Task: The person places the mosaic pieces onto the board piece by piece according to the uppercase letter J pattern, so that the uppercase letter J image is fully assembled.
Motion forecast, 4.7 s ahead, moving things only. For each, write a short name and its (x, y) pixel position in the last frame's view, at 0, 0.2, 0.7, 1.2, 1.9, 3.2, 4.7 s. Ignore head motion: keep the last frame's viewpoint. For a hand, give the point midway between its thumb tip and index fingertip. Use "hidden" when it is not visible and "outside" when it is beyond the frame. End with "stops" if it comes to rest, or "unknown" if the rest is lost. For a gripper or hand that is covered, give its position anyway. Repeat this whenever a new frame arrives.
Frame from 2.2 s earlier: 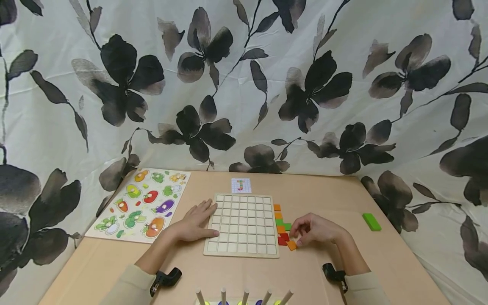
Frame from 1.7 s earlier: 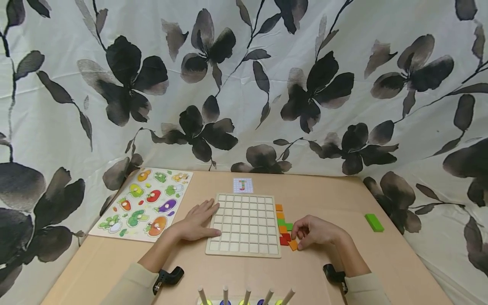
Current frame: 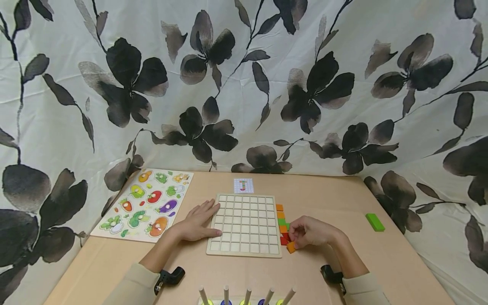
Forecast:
orange square mosaic tile: (291, 247) (289, 243) (282, 227) (270, 210) (251, 198) (238, 204) (238, 205)
right hand: (293, 247) (291, 244) (283, 228) (269, 212) (250, 198) (236, 206) (239, 203)

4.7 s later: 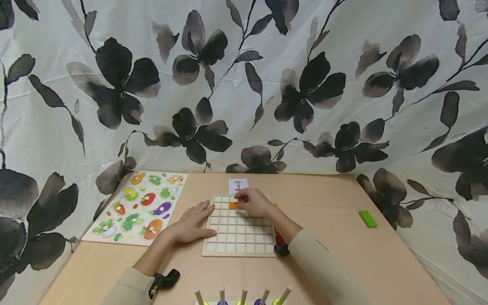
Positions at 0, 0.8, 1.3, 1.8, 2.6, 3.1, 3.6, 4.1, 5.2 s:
green square mosaic tile: (286, 226) (286, 226) (286, 226) (286, 226) (286, 226) (285, 225) (286, 225) (286, 222) (273, 204)
right hand: (234, 204) (260, 195) (274, 203) (280, 210) (282, 224) (283, 226) (283, 227) (284, 221) (273, 204)

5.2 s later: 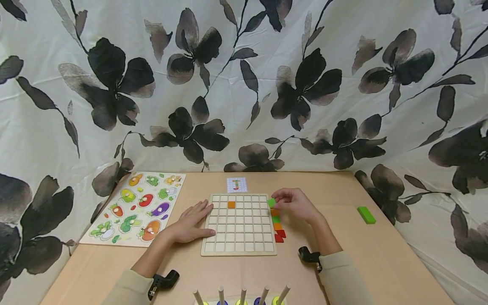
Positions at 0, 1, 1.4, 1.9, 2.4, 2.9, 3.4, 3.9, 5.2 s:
green square mosaic tile: (271, 202) (250, 198) (244, 204) (241, 205) stops
right hand: (272, 203) (250, 200) (244, 203) (241, 206) (240, 205) (239, 206) (239, 206) (239, 203) (262, 193)

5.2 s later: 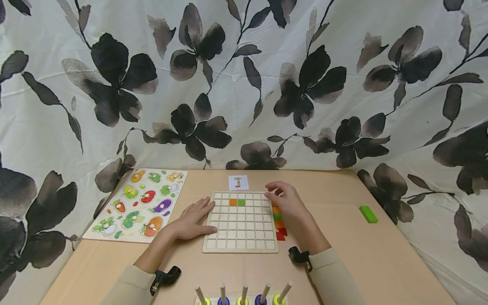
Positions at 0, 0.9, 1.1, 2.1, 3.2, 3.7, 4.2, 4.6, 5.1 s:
orange square mosaic tile: (274, 204) (274, 204) (274, 204) (275, 203) (278, 199) (270, 191) (260, 191) (251, 193) (251, 199)
right hand: (264, 191) (271, 199) (270, 200) (271, 202) (276, 194) (269, 192) (260, 191) (251, 194) (250, 200)

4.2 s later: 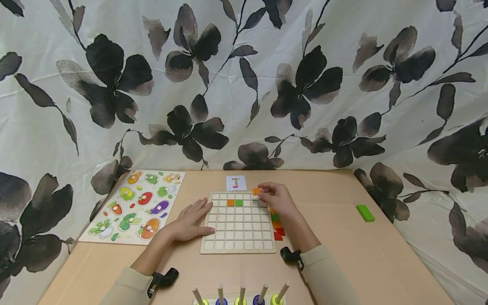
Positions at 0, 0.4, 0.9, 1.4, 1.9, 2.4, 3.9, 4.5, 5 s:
orange square mosaic tile: (257, 191) (249, 193) (248, 199) stops
right hand: (257, 191) (248, 195) (248, 200) (247, 202) (246, 203) (247, 203) (262, 194) (269, 202) (270, 208)

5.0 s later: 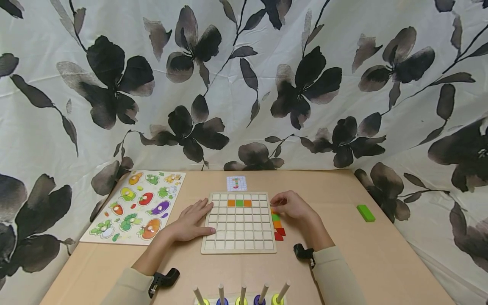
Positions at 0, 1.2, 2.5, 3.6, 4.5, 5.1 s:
orange square mosaic tile: (274, 211) (273, 211) (273, 210) (262, 198) (274, 206) (275, 209)
right hand: (270, 208) (272, 211) (271, 210) (262, 198) (274, 208) (275, 211)

